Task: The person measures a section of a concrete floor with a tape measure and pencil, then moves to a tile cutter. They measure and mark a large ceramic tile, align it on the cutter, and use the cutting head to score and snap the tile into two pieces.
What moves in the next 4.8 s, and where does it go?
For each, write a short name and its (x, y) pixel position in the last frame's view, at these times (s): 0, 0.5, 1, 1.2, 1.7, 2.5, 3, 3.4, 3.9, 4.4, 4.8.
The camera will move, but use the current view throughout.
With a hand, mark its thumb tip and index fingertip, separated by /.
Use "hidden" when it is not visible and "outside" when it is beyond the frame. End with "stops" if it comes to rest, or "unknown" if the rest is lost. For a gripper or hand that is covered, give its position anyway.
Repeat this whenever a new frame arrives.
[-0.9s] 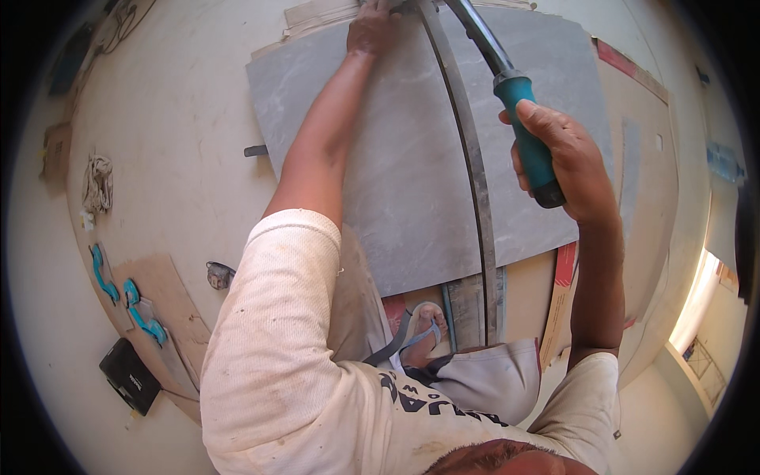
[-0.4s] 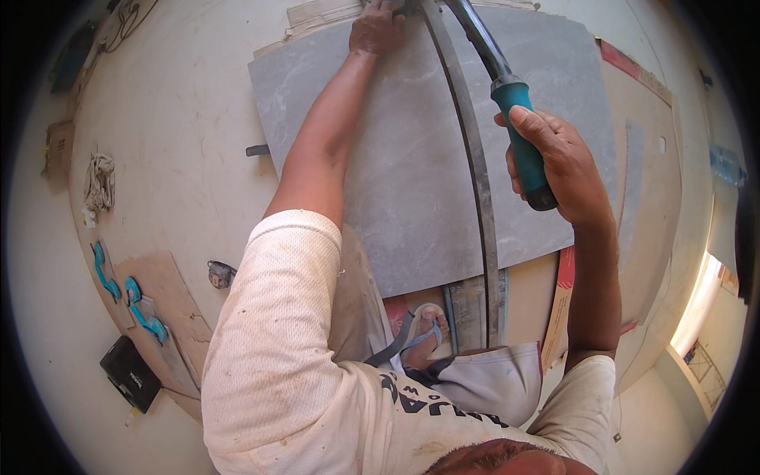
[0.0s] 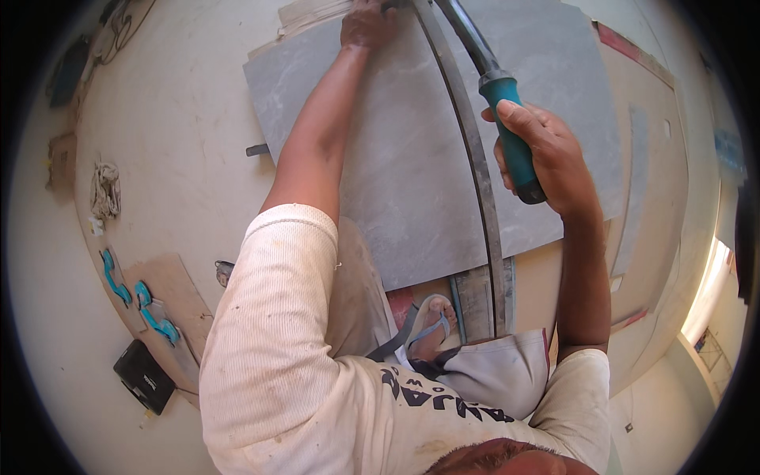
tile cutter lever with teal grip and cutting head: (489, 67) (485, 44) (522, 119) (538, 227) (522, 312) (518, 297) (498, 337) stops
grey ceramic tile piece: (378, 160) (378, 160) (378, 160) (378, 160) (378, 160) (386, 148) (374, 144) (385, 150) (357, 165) (297, 195) (229, 216)
left hand: (398, 1)/outside (426, 44)/(416, 42) (359, 136)/(350, 133) (334, 140)/(325, 139) (311, 126)/(295, 129) (297, 152)/(294, 156) (295, 140)/(307, 143) (302, 139)/(316, 150) (273, 146)/(287, 157) (228, 181)/(242, 188) (184, 216)/(196, 216)
right hand: (507, 102)/(496, 128) (506, 99)/(493, 123) (533, 154)/(514, 170) (547, 273)/(531, 273) (527, 390)/(523, 385) (517, 395)/(522, 384) (467, 290)/(465, 284) (468, 250)/(464, 248) (436, 262)/(438, 264) (401, 270)/(403, 265) (339, 253)/(345, 250)

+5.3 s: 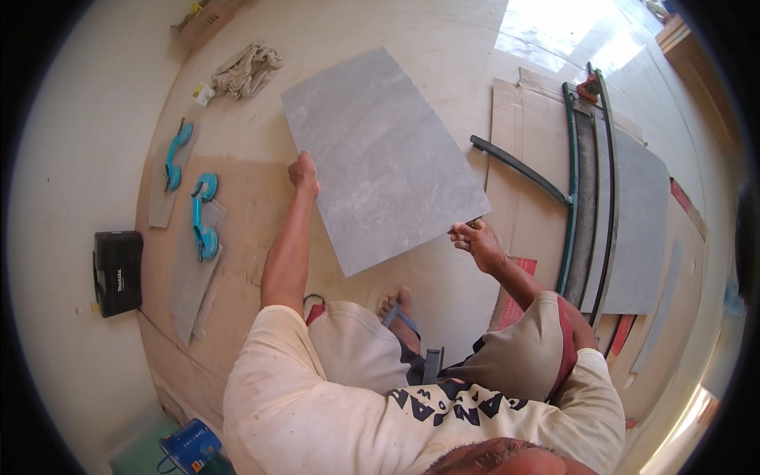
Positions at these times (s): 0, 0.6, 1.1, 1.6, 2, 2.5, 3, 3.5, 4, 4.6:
grey ceramic tile piece: (378, 160) (357, 150) (352, 142) (328, 122) stops
grey ceramic tile piece: (635, 223) (635, 223) (635, 223) (635, 223) (635, 223) (635, 223) (612, 221) (611, 226) (632, 244) (645, 243)
left hand: (307, 154)/(309, 163) (291, 146)/(290, 157) (295, 138)/(279, 149) (340, 146)/(326, 137) (347, 144)/(337, 136) (417, 134)/(410, 128) (564, 226)/(555, 222) (589, 241)/(585, 231) (630, 246)/(616, 217) (643, 238)/(633, 223)
right hand: (458, 225)/(458, 227) (436, 195)/(437, 201) (416, 192)/(415, 196) (376, 183)/(374, 184) (366, 186)/(366, 187) (578, 182)/(570, 180) (615, 302)/(611, 306) (617, 303)/(609, 297) (634, 314)/(627, 308) (648, 321)/(641, 314)

